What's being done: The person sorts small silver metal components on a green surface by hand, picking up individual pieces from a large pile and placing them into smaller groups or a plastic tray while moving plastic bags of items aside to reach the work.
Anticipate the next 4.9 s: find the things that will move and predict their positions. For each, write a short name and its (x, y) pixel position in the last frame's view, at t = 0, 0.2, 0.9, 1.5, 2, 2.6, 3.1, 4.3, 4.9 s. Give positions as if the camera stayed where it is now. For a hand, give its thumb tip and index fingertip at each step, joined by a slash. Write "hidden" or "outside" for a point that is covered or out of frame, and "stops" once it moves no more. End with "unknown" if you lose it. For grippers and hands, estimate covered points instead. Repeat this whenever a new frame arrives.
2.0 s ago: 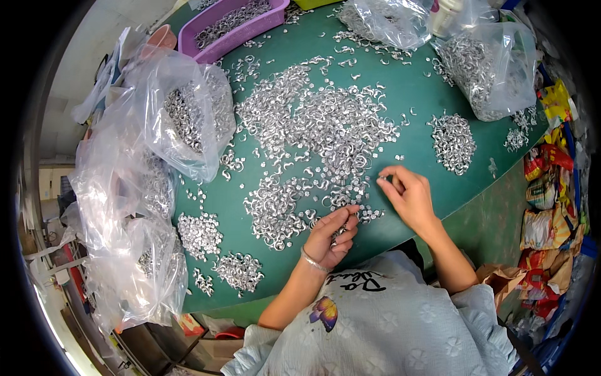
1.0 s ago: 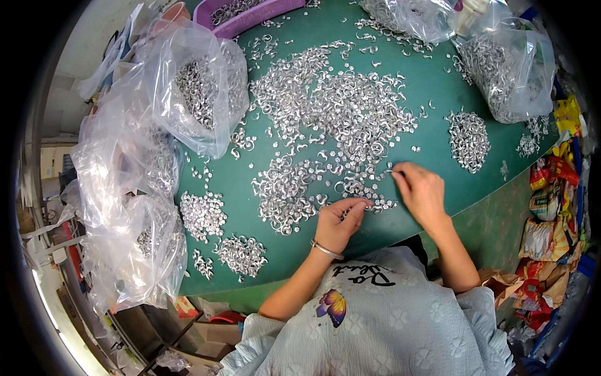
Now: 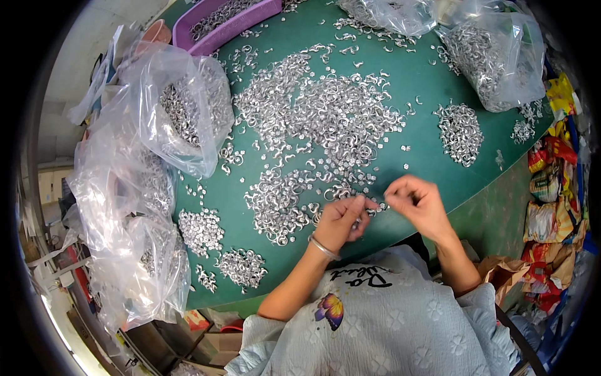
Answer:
handful of curved silver metal pieces: (357, 224) (362, 232) (352, 236) (342, 226) hidden hidden hidden hidden hidden
small bunch of silver metal clips: hidden (388, 197) (408, 191) (408, 177) hidden hidden hidden hidden hidden
left hand: (359, 196)/(371, 207) (363, 203)/(384, 220) (360, 214)/(369, 217) (362, 218)/(368, 217) (363, 230)/(374, 228) (327, 217)/(328, 201) (329, 224)/(334, 209) (314, 207)/(313, 193) (324, 205)/(327, 198)
right hand: (388, 196)/(389, 192) (390, 192)/(382, 198) (413, 168)/(406, 180) (391, 176)/(386, 173) (363, 179)/(362, 168) (375, 183)/(372, 178) (343, 182)/(347, 181) (339, 198)/(333, 180) (342, 155)/(346, 149)

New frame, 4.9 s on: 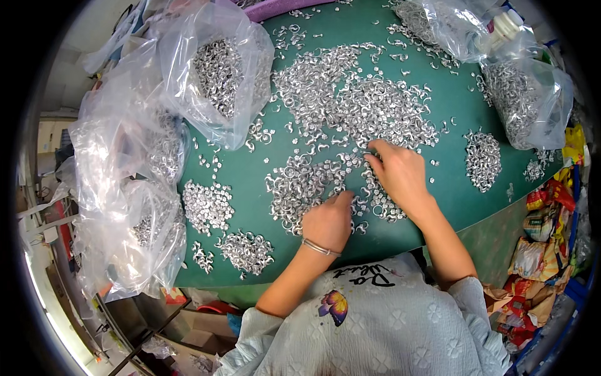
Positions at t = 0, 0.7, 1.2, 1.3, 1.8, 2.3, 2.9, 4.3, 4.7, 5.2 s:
handful of curved silver metal pieces: hidden hidden (335, 202) (343, 202) (349, 212) (351, 214) (357, 218) (335, 200) (325, 199) hidden
small bunch of silver metal clips: hidden hidden (391, 178) (389, 189) (395, 185) (398, 190) (401, 196) (370, 182) hidden hidden
left hand: (346, 202)/(349, 195) (356, 170)/(354, 160) (344, 181)/(354, 176) (348, 180)/(356, 175) (356, 188)/(369, 186) (355, 186)/(369, 188) (362, 192)/(377, 195) (332, 166)/(349, 176) (325, 172)/(342, 178) (327, 139)/(328, 128)
right hand: (373, 156)/(379, 151) (368, 159)/(370, 156) (371, 179)/(370, 180) (364, 192)/(364, 190) (371, 184)/(363, 177) (375, 208)/(365, 198) (383, 197)/(376, 188) (350, 174)/(346, 169) (348, 155)/(352, 136) (361, 149)/(362, 125)

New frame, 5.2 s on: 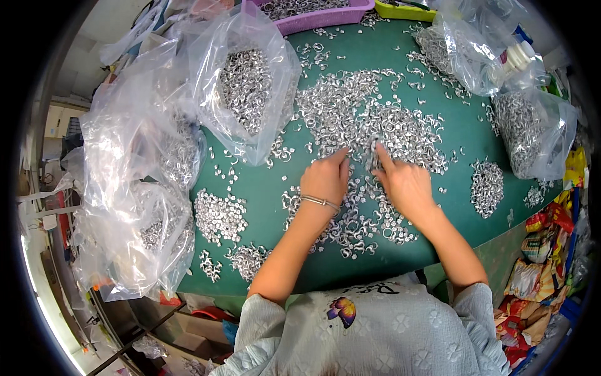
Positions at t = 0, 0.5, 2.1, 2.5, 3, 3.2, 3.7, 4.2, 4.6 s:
left hand: (347, 161)/(348, 150) (335, 168)/(339, 159) (340, 146)/(342, 136) (346, 142)/(347, 130) (341, 139)/(341, 125) (328, 156)/(329, 145) (333, 156)/(337, 147) (332, 142)/(333, 132) (337, 134)/(335, 127)
right hand: (378, 173)/(381, 150) (374, 180)/(373, 161) (383, 141)/(378, 134) (378, 134)/(378, 131) (392, 112)/(392, 112) (366, 153)/(367, 138) (375, 134)/(377, 128) (363, 133)/(364, 126) (360, 132)/(361, 125)

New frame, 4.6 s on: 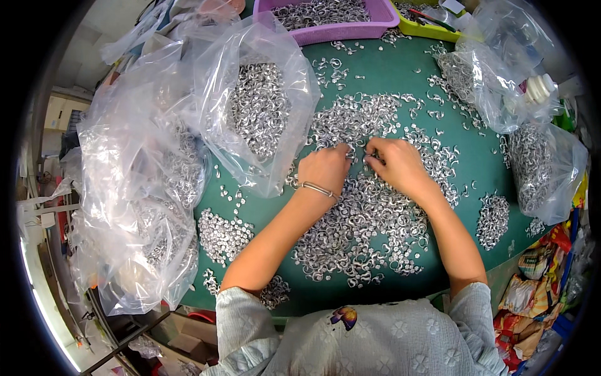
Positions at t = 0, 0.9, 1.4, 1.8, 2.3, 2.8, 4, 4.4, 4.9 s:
handful of curved silver metal pieces: hidden (344, 193) (335, 220) (331, 240) (354, 269) (380, 268) (382, 263) (379, 260) (375, 256)
small bunch of silver metal clips: hidden (397, 181) (401, 201) (405, 217) (408, 237) (417, 256) (411, 260) stops
left hand: (349, 161)/(346, 152) (357, 166)/(359, 182) (347, 193)/(352, 213) (338, 212)/(348, 228) (359, 245)/(369, 254) (387, 246)/(394, 252) (399, 257)/(405, 244) (398, 261)/(401, 251) (394, 256)/(395, 252)
right hand: (373, 159)/(374, 152) (368, 180)/(371, 176) (361, 158)/(360, 151) (368, 154)/(371, 157) (417, 209)/(411, 220) (427, 233)/(418, 230) (430, 236)/(407, 227) (426, 237)/(399, 228) (419, 238)/(403, 233)

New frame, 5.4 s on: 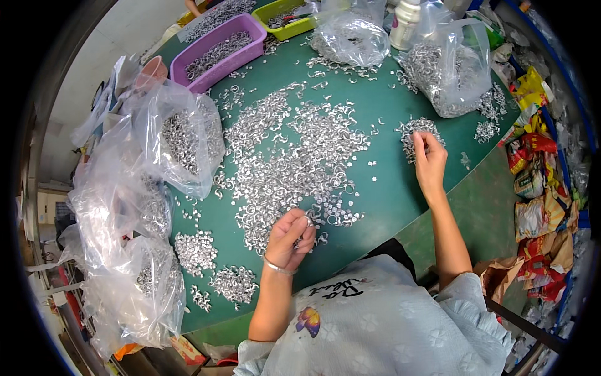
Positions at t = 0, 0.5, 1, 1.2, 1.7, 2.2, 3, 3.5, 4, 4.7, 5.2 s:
handful of curved silver metal pieces: (302, 235) (300, 246) (315, 256) (310, 256) (277, 268) (216, 302) hidden hidden hidden hidden hidden
small heap of curved silver metal pieces: (234, 285) (234, 285) (234, 285) (234, 285) (234, 285) (234, 285) (236, 277) (232, 271) (238, 271) stops
large pile of silver metal components: (292, 164) (292, 164) (292, 164) (285, 169) (279, 173) stops
left hand: (302, 218)/(305, 217) (299, 234)/(302, 235) (307, 253)/(314, 254) (299, 242)/(307, 251) (261, 251)/(271, 248) (197, 305)/(202, 295) (233, 276)/(216, 269) (232, 270)/(220, 265) (235, 268)/(225, 263) stops
right hand: (412, 134)/(409, 138) (397, 127)/(399, 118) (342, 179)/(345, 151) (333, 210)/(330, 175) (314, 209)/(304, 175) (276, 273)/(255, 254) (235, 276)/(223, 260) (230, 271)/(225, 260) (235, 264)/(226, 260) (230, 266)/(223, 264) (228, 264)/(222, 262)

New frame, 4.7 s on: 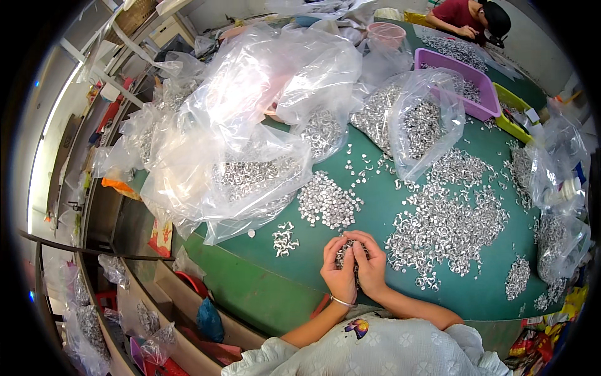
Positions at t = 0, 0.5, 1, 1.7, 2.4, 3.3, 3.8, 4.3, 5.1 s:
small heap of curved silver metal pieces: (349, 255) (357, 256) (388, 219) (424, 117) hidden hidden hidden hidden hidden
large pile of silver metal components: (449, 215) (449, 215) (449, 215) (449, 215) (449, 215) (449, 215) (449, 215) (449, 215) (460, 202)
interlocked silver metal clips: hidden hidden hidden hidden hidden hidden (414, 277) (420, 280) (428, 283)
left hand: (348, 250)/(346, 240) (354, 249)/(352, 239) (392, 212)/(390, 200) (423, 95)/(423, 95) (404, 132)/(407, 123) (381, 272)/(383, 255) (409, 117)/(418, 106) (446, 271)/(461, 257) (434, 232)/(439, 209)
right hand: (355, 245)/(349, 237) (362, 243)/(355, 236) (398, 206)/(391, 198) (429, 96)/(422, 92) (432, 112)/(420, 107) (395, 279)/(392, 267) (426, 286)/(424, 277) (483, 293)/(488, 286) (454, 230)/(469, 210)

